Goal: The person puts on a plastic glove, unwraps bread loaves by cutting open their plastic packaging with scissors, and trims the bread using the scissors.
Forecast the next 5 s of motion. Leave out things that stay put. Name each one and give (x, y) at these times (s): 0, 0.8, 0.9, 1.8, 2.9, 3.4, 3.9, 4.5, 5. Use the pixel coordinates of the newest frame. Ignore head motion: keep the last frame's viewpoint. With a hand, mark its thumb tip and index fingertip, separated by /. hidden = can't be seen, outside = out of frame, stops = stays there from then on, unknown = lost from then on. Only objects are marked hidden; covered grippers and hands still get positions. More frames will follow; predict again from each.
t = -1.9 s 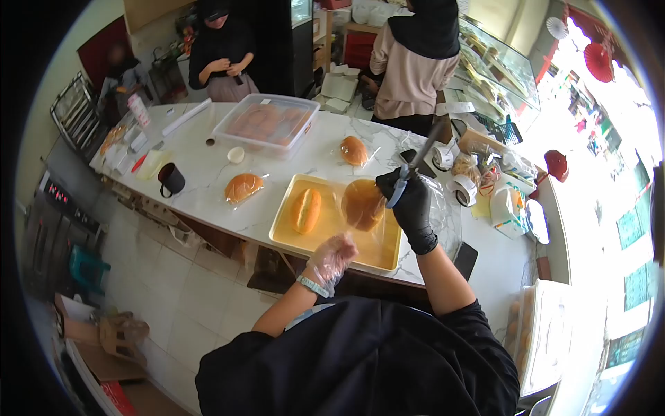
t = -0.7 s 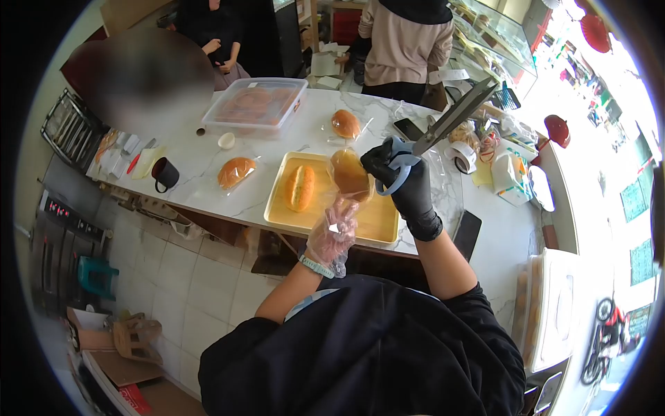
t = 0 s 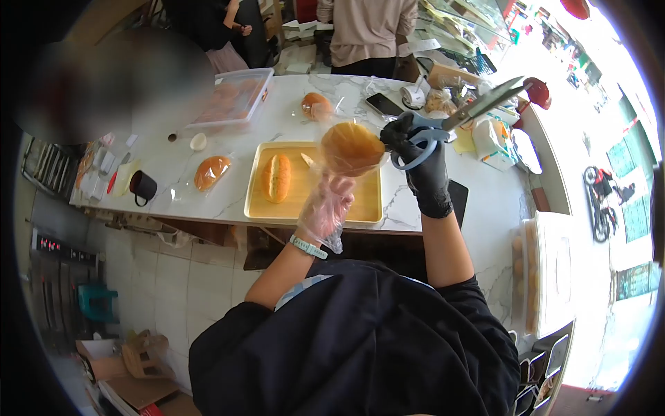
blue-handled scissors: (451, 123) (442, 155) (457, 157) (417, 152) (440, 151) (451, 151) (459, 183) (443, 166) (477, 175)
oval bread loaf: (351, 149) (361, 164) (362, 164) (370, 205) (353, 197) (315, 169) (322, 182) (335, 190) (305, 193)
clear plastic wrapper: (353, 147) (359, 159) (360, 158) (373, 206) (390, 192) (421, 160) stops
black smartphone: (457, 203) (457, 203) (457, 203) (457, 203) (457, 203) (457, 203) (455, 203) (435, 170) (422, 174)
left hand: (320, 183)/(336, 165) (330, 181)/(356, 165) (335, 176)/(358, 162) (356, 200)/(362, 181) (322, 185)/(341, 180) (295, 182)/(305, 169) (314, 199)/(320, 171) (320, 193)/(336, 175) (282, 185)/(311, 170)
right hand: (387, 137)/(391, 135) (399, 157)/(410, 157) (404, 155)/(413, 158) (387, 166)/(394, 164) (402, 160)/(411, 161) (450, 161)/(453, 163) (450, 200)/(458, 194) (436, 173)/(441, 172) (454, 184)/(460, 190)

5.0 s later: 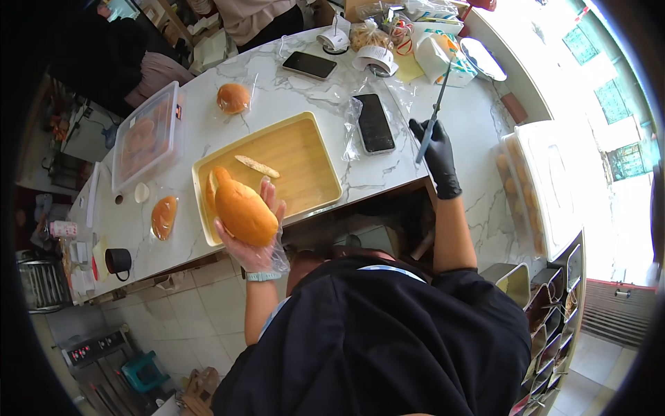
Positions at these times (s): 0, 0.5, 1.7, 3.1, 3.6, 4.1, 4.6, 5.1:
blue-handled scissors: (435, 109) (309, 218) (278, 218) (263, 200) (255, 190) (256, 190) (262, 208) (272, 217)
oval bread loaf: (246, 213) (218, 174) (201, 170) (205, 179) (208, 183) (209, 183) (190, 174) (190, 168)
left hand: (218, 220)/(242, 184) (183, 177)/(203, 142) (173, 164)/(193, 137) (176, 166)/(204, 137) (181, 170)/(215, 141) (184, 170)/(218, 145) (163, 163)/(189, 138) (162, 157)/(186, 135)
right hand: (410, 128)/(420, 131) (323, 253)/(326, 251) (284, 248)/(292, 253) (267, 231)/(273, 236) (260, 226)/(265, 233) (264, 221)/(267, 229) (272, 241)/(293, 248) (284, 252)/(306, 236)

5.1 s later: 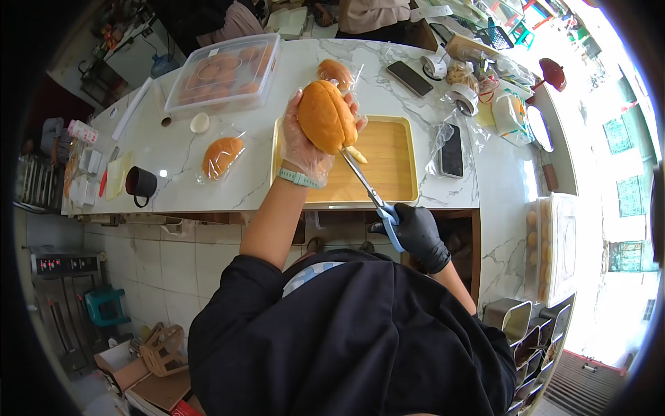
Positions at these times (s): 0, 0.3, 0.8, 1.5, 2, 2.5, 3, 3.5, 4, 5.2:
blue-handled scissors: (373, 194) (375, 197) (376, 200) (377, 201) (376, 200) (374, 200) (371, 197) (363, 185) (362, 180) (361, 170)
oval bread loaf: (326, 116) (327, 116) (326, 116) (327, 117) (331, 122) (333, 123) (335, 118) (334, 116) (342, 123) (345, 126)
left hand: (300, 91)/(336, 86) (300, 91)/(335, 85) (297, 92)/(334, 83) (301, 90)/(335, 86) (312, 91)/(345, 94) (313, 91)/(347, 93) (307, 90)/(344, 86) (301, 93)/(338, 81) (312, 98)/(348, 86) (324, 109)/(352, 97)
right hand: (376, 229)/(395, 222) (379, 230)/(399, 223) (377, 233)/(389, 224) (379, 234)/(400, 226) (381, 230)/(403, 227) (382, 228)/(398, 224) (370, 230)/(389, 223) (374, 215)/(381, 214) (370, 207)/(379, 206) (365, 199)/(376, 200)

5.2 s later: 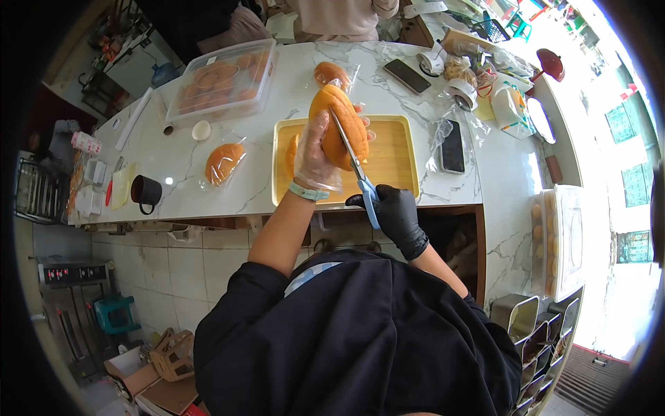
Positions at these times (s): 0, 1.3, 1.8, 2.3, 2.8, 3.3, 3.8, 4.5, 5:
blue-handled scissors: (359, 170) (374, 198) (373, 195) (372, 184) (388, 155) (376, 197) (368, 181) (384, 173) (410, 188)
oval bread loaf: (339, 127) (313, 124) (322, 126) (323, 132) (336, 146) (315, 142) (331, 144) (338, 154) (303, 156)
strip of bread crust: hidden hidden hidden (333, 124) (345, 97) (325, 126) (345, 129) (357, 122) (393, 149)
left hand: (317, 112)/(345, 98) (278, 109)/(313, 91) (290, 107)/(323, 94) (297, 111)/(327, 101) (316, 123)/(344, 117) (288, 123)/(309, 114) (309, 123)/(331, 115) (326, 132)/(347, 126) (285, 136)/(307, 131)
right hand: (363, 198)/(375, 199) (384, 227)/(393, 239) (381, 223)/(384, 236) (382, 210)/(388, 229) (391, 186)/(396, 202) (383, 220)/(390, 232) (382, 206)/(391, 210) (386, 204)/(399, 215) (431, 193)/(415, 227)

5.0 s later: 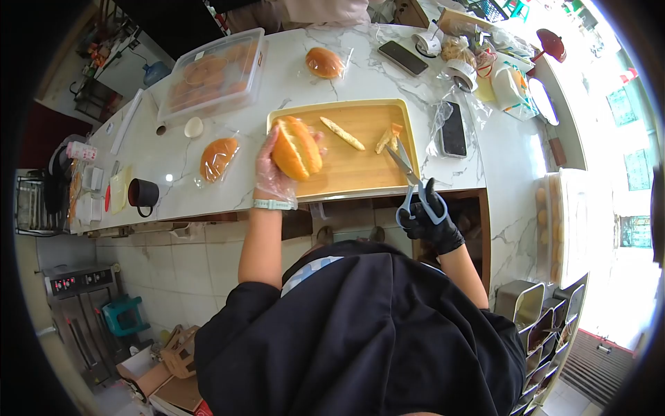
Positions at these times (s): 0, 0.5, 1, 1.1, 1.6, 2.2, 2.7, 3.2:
blue-handled scissors: (410, 175) (400, 174) (422, 182) (426, 183) (434, 192) (405, 177) (388, 158) (392, 162)
oval bread loaf: (295, 148) (337, 154) (333, 149) (333, 149) (333, 149) (333, 149) (333, 149) hidden
plastic-wrapped bread loaf: (324, 62) (324, 62) (324, 62) (324, 62) (324, 62) (330, 62) (335, 73) (363, 135)
left hand: (275, 128)/(299, 121) (345, 139)/(334, 129) (334, 124)/(322, 102) (317, 108)/(310, 93) (333, 119)/(334, 100) (318, 71)/(315, 73) (299, 90)/(305, 93) (330, 131)/(340, 134)
right hand: (432, 180)/(416, 216) (423, 184)/(405, 213) (437, 196)/(420, 218) (438, 200)/(422, 218) (443, 204)/(425, 219) (409, 200)/(420, 207) (408, 168)/(416, 166) (411, 122)/(398, 99)

